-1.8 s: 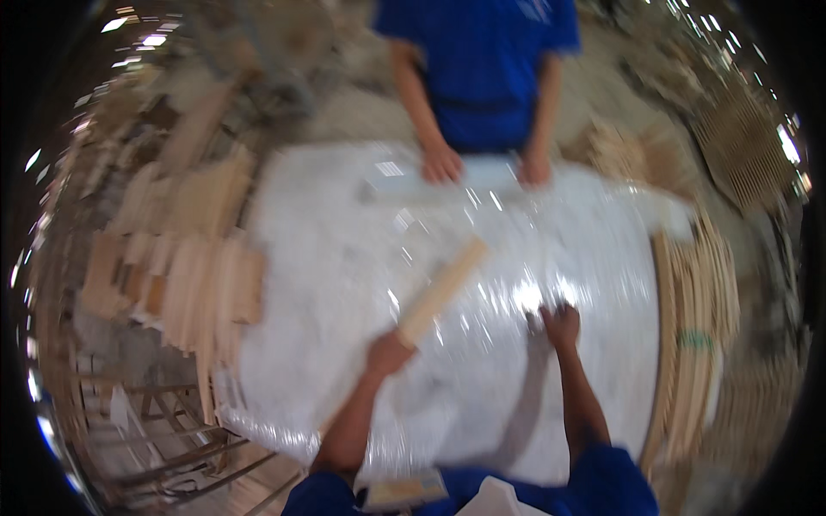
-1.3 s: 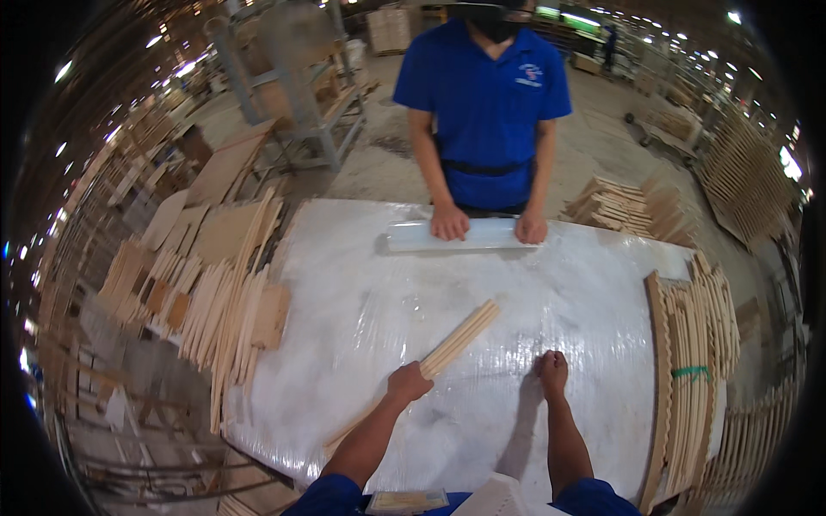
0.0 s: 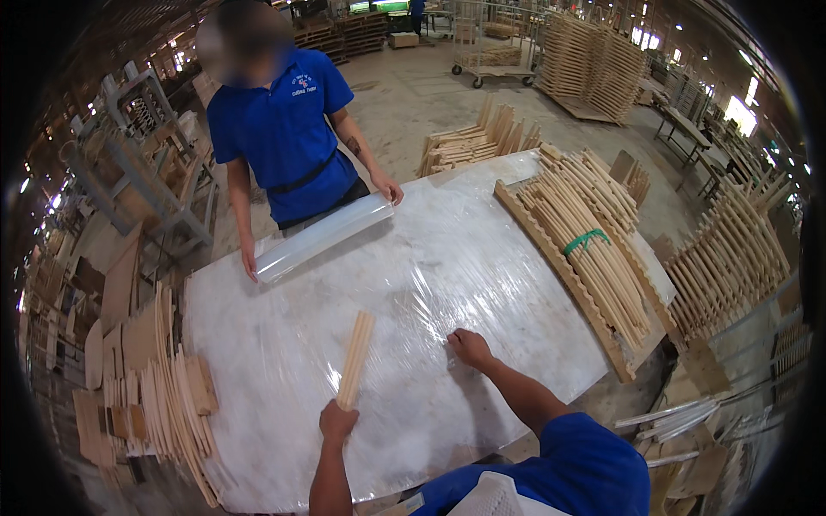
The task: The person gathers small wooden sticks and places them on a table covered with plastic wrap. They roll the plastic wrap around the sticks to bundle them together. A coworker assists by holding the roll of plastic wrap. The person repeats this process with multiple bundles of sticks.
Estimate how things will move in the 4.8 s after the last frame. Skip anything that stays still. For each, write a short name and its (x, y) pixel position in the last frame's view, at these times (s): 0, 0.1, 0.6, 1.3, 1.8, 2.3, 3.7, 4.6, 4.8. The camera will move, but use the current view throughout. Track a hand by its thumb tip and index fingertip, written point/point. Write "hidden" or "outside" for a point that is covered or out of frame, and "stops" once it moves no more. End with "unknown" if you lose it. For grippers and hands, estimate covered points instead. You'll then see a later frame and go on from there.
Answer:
bundle of wooden sticks: (343, 406) (349, 424) (360, 440) (379, 411) (383, 415) (371, 416) (369, 414) (388, 415) (383, 404)
left hand: (354, 411)/(341, 407) (360, 429)/(347, 424) (373, 443)/(359, 437) (379, 420)/(374, 408) (386, 426)/(384, 416) (386, 427)/(388, 422) (377, 407)/(367, 403) (395, 400)/(388, 405) (401, 388)/(391, 396)
right hand: (445, 335)/(450, 339) (456, 348)/(460, 352) (468, 365)/(472, 368) (484, 367)/(486, 380) (475, 368)/(482, 371) (468, 384)/(454, 365) (444, 387)/(447, 367) (459, 384)/(467, 370) (468, 360)/(472, 346)

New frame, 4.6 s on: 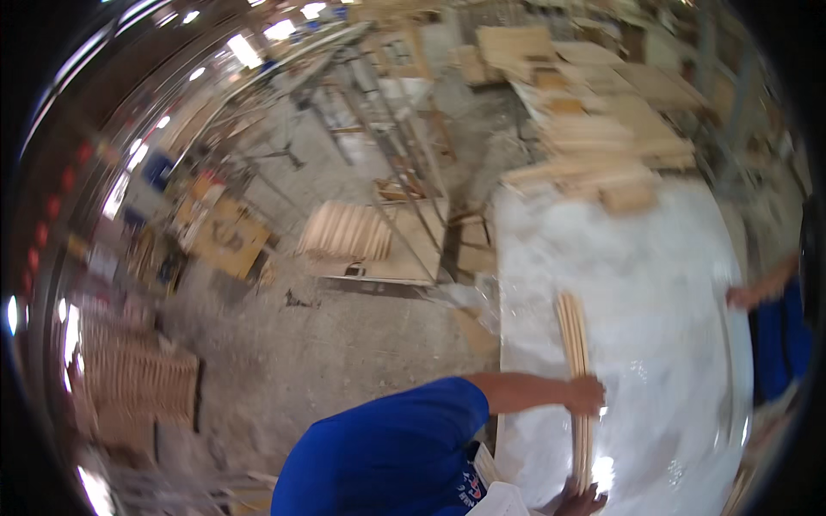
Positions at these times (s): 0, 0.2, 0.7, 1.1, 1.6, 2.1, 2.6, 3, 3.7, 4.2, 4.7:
bundle of wooden sticks: (581, 406) (588, 401) (593, 387) (587, 390) (581, 394) (586, 398) (596, 386) (596, 393) (591, 401) (583, 412) (580, 417)
left hand: (593, 420)/(589, 409) (605, 432)/(599, 417) (616, 421)/(613, 403) (580, 433)/(604, 409) (574, 431)/(594, 405) (588, 431)/(599, 406) (599, 428)/(616, 405) (585, 432)/(602, 406) (574, 440)/(605, 422) (573, 437)/(590, 416) (588, 431)/(601, 414)
right hand: (577, 484)/(585, 494) (585, 491)/(593, 497) (595, 480)/(603, 479) (591, 479)/(600, 480) (575, 471)/(591, 486) (584, 470)/(594, 483) (593, 456)/(607, 472) (589, 461)/(601, 477) (611, 461)/(616, 472) (577, 456)/(597, 472) (576, 455)/(599, 469)

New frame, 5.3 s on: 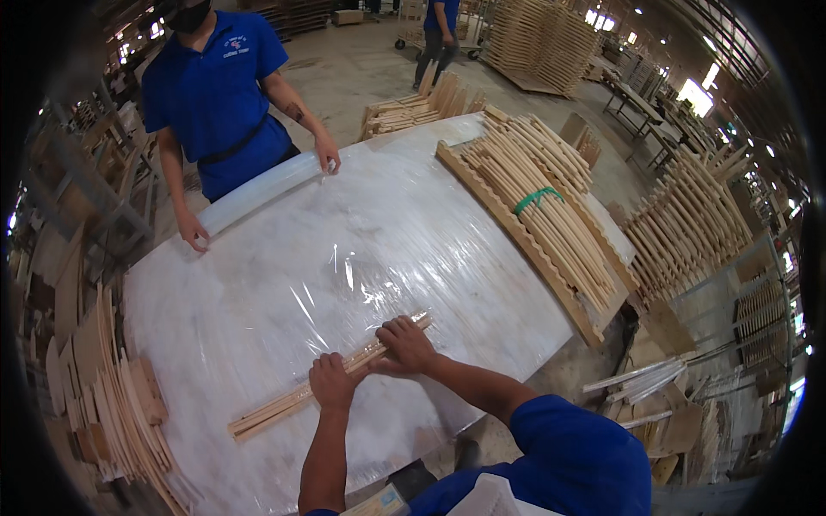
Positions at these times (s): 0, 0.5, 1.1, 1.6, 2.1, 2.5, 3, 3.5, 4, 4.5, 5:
bundle of wooden sticks: (336, 378) (367, 408) (339, 371) (372, 420) (337, 371) (326, 356) (352, 409) (317, 365) (342, 390) (335, 384) (316, 349)
left hand: (372, 369)/(338, 362) (380, 394)/(353, 383) (372, 364)/(346, 349) (391, 413)/(365, 405) (339, 356)/(325, 357) (354, 351)/(328, 339) (385, 389)/(354, 384) (362, 361)/(327, 346) (381, 383)/(352, 373) (354, 344)/(319, 336) (352, 343)/(320, 332)
right hand: (367, 358)/(376, 333) (405, 412)/(407, 372) (350, 322)/(362, 296) (406, 413)/(412, 380) (356, 356)/(364, 312) (347, 325)/(358, 298) (399, 394)/(405, 363) (343, 308)/(352, 273) (388, 378)/(401, 350) (375, 358)/(378, 320) (343, 293)/(352, 280)

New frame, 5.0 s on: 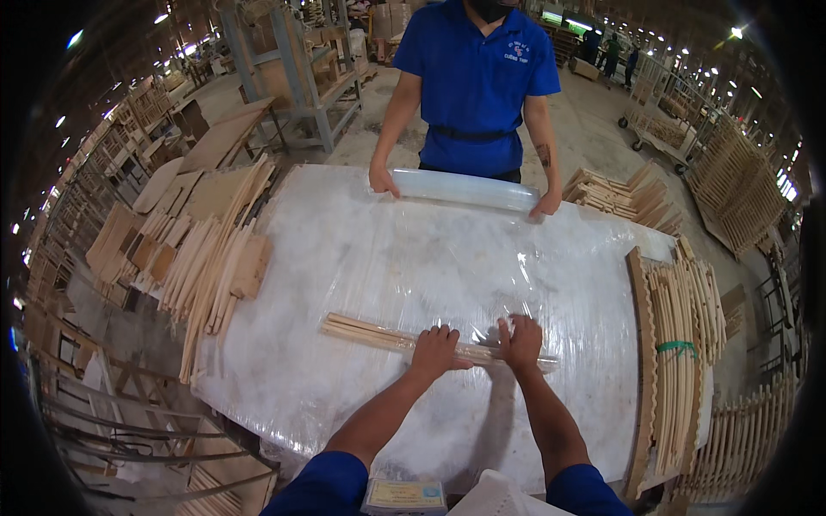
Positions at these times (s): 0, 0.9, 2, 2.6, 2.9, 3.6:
bundle of wooden sticks: (439, 348) (449, 381) (439, 399) (452, 329) (439, 368) (432, 350)
left hand: (472, 365)/(452, 338) (467, 404)/(454, 367) (463, 375)/(447, 355) (468, 342)/(453, 317) (452, 377)/(434, 357) (447, 338)/(436, 322)
right hand: (498, 322)/(510, 316) (475, 386)/(508, 354) (469, 420)/(502, 391) (488, 317)/(510, 304) (480, 376)/(502, 352) (480, 320)/(506, 296)

